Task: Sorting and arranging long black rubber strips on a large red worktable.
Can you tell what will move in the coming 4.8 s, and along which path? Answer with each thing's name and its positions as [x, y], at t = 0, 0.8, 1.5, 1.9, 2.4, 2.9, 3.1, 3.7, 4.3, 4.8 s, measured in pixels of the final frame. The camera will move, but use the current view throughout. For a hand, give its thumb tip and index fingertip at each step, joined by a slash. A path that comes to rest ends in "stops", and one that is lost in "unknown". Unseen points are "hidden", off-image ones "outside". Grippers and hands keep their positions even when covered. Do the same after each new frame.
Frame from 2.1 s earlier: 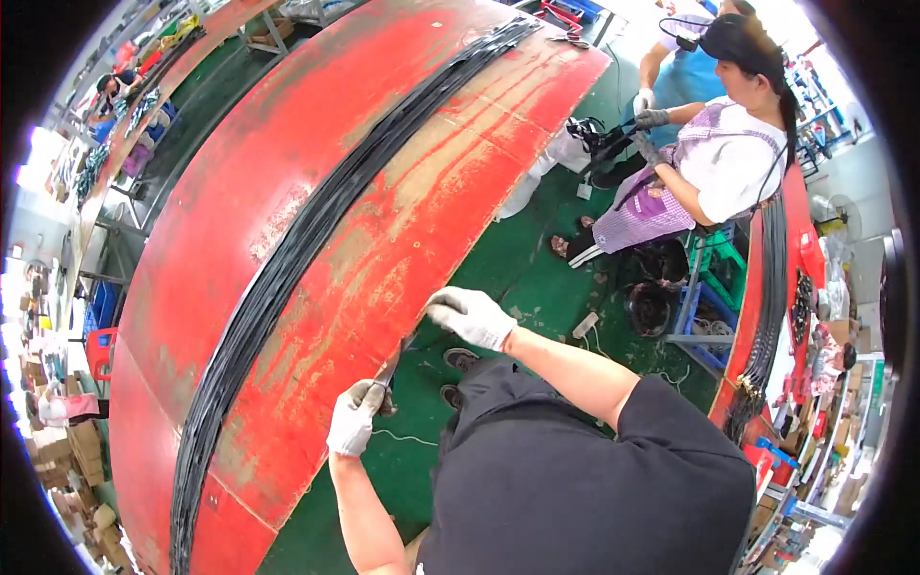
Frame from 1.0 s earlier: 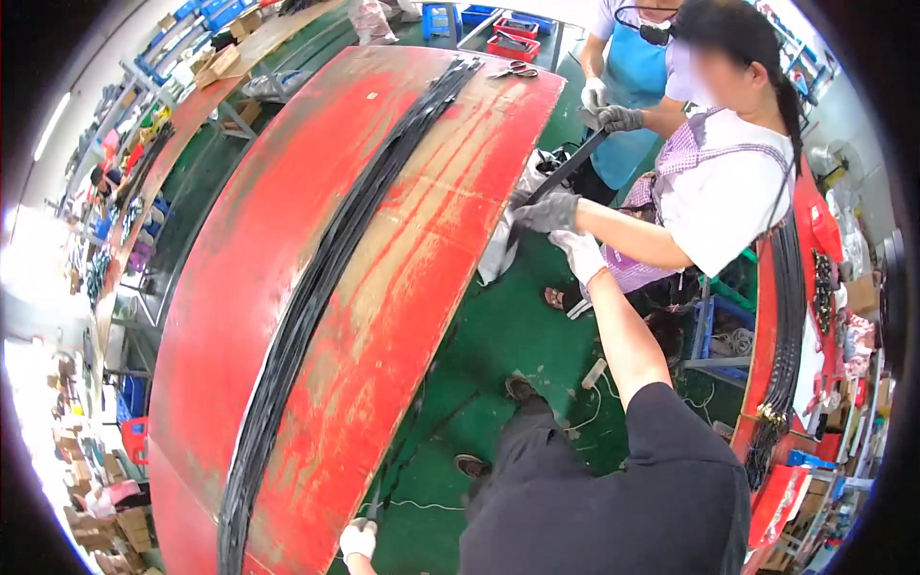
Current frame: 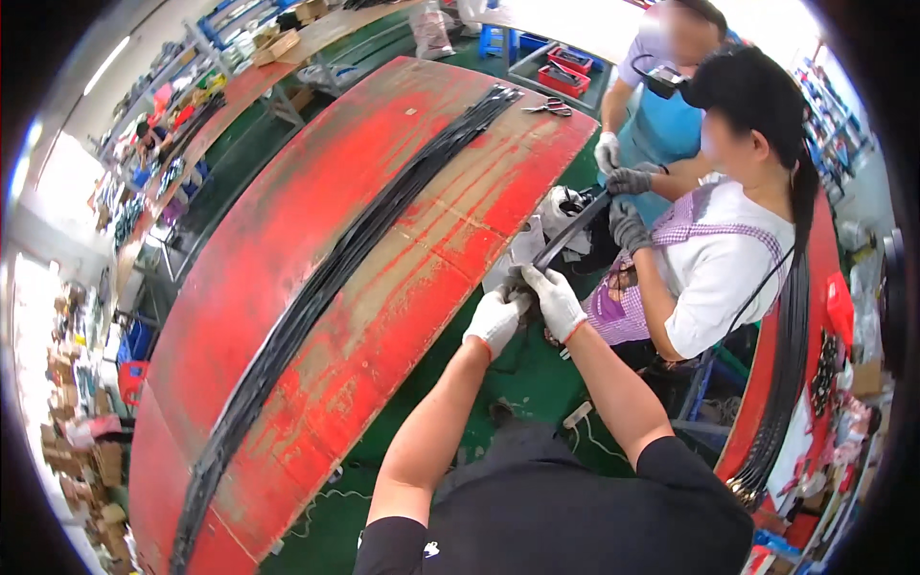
long black rubber strip: [555, 247] [427, 449] [284, 510] [253, 533] [223, 535] outside outside outside outside outside
left hand: [530, 295]/[529, 291] [398, 505]/[403, 505] outside [235, 570]/[244, 571] outside outside outside outside outside outside
right hand: [530, 266]/[517, 274] [501, 328]/[481, 333] [267, 374]/[266, 380] [261, 486]/[264, 493] [208, 536]/[208, 536] [174, 536]/[173, 535] [179, 544]/[178, 544] [156, 550]/[156, 547] outside [189, 562]/[188, 556]

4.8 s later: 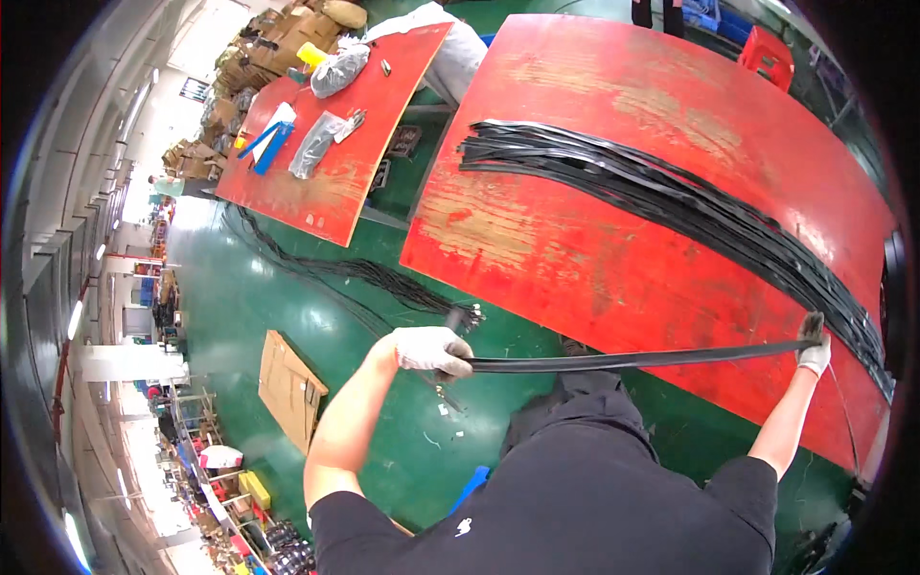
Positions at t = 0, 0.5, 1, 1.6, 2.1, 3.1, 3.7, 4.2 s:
long black rubber strip: [733, 352] [596, 312] [579, 261] [578, 266] [580, 270] [702, 340] stops
left hand: [467, 374]/[456, 377] [418, 258]/[414, 262] [413, 233]/[414, 238] [429, 234]/[427, 237] [429, 233]/[427, 235] [439, 233]/[430, 241] [465, 228]/[456, 235] [465, 230]/[457, 237]
right hand: [827, 335]/[817, 314] [632, 224]/[639, 213] [478, 240]/[488, 254] [496, 250]/[503, 258] [496, 250]/[504, 258] [577, 432]/[580, 437] [573, 342]/[581, 344] [575, 388]/[578, 393]

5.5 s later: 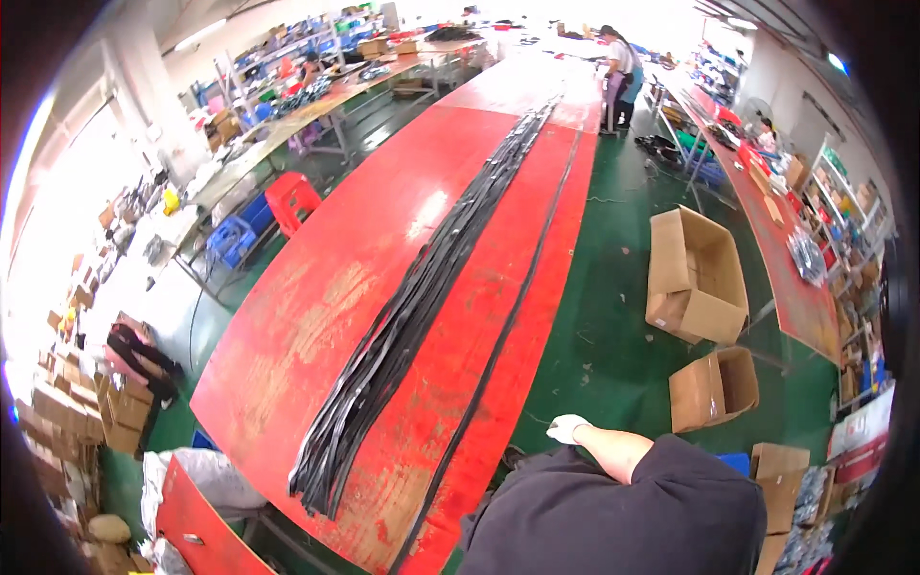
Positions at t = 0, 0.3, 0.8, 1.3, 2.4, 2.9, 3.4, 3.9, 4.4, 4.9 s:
long black rubber strip: [502, 338] [505, 367] [468, 422] [514, 312] [520, 309] [521, 306] [521, 305] [520, 310] stops
left hand: [393, 553]/[398, 558] [383, 562]/[381, 567] outside [389, 563]/[387, 569] [383, 546]/[383, 552] [385, 548]/[386, 553] [386, 550]/[388, 554] [387, 553]/[390, 556] [387, 558]/[391, 561] [385, 562]/[391, 563]
right hand: [549, 434]/[552, 432] [560, 429]/[560, 427] [531, 406]/[531, 404] [525, 421]/[528, 416] [546, 428]/[547, 425] [555, 436]/[558, 433] [547, 433]/[549, 429] [549, 435]/[552, 432] stops

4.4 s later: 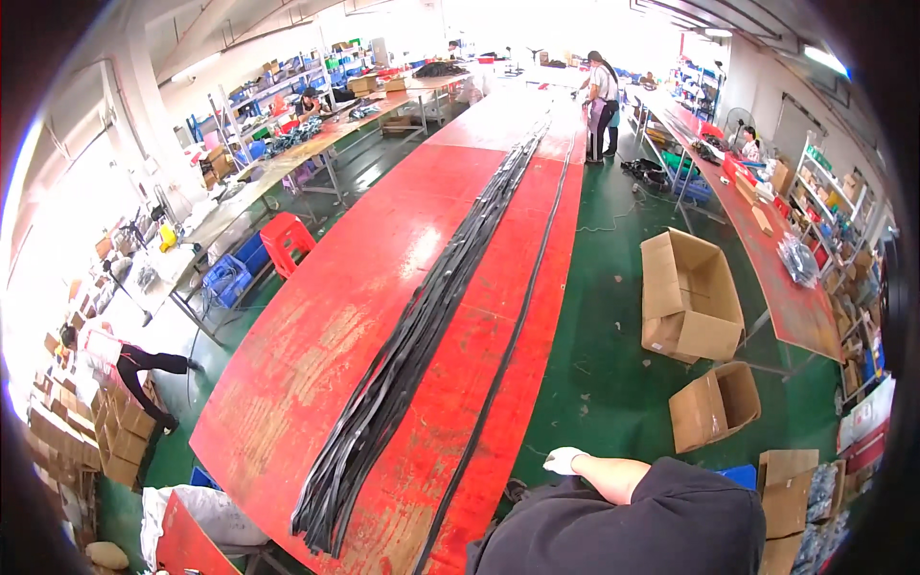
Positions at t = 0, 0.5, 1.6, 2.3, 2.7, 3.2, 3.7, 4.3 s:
long black rubber strip: [509, 351] [509, 352] [451, 336] [466, 336] [433, 317] [399, 349] [349, 421] hidden
left hand: outside outside outside/[240, 574] [238, 565]/[238, 563] [209, 559]/[208, 556] [248, 551]/[248, 549] [281, 547]/[280, 547] [338, 537]/[329, 543]
right hand: [545, 468]/[547, 465] [544, 471]/[547, 468] [537, 464]/[539, 461] [545, 468]/[547, 465] [543, 468]/[545, 466] [551, 471]/[554, 468] [563, 464]/[562, 463] [583, 440]/[582, 441]

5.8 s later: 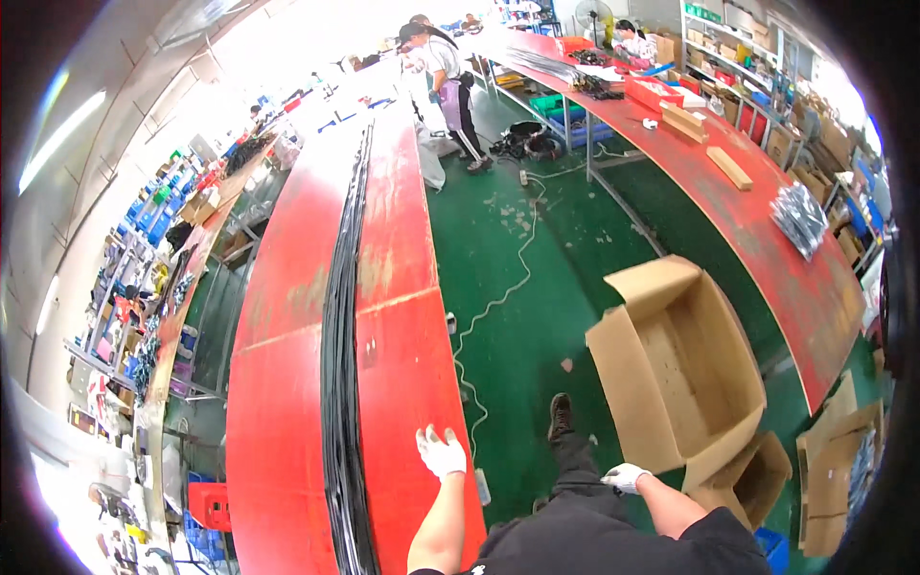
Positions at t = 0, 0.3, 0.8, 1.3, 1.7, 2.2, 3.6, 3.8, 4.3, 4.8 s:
left hand: [448, 432]/[430, 428] [430, 407]/[414, 409] [418, 319]/[406, 324] [408, 185]/[399, 185] [411, 196]/[403, 201] [407, 171]/[400, 175] [404, 158]/[395, 162] stops
right hand: [603, 483]/[606, 480] [572, 388]/[572, 386] [552, 292]/[557, 297] [530, 209]/[532, 214] [531, 192]/[532, 197] [486, 148]/[491, 153] [465, 130]/[469, 134] stops

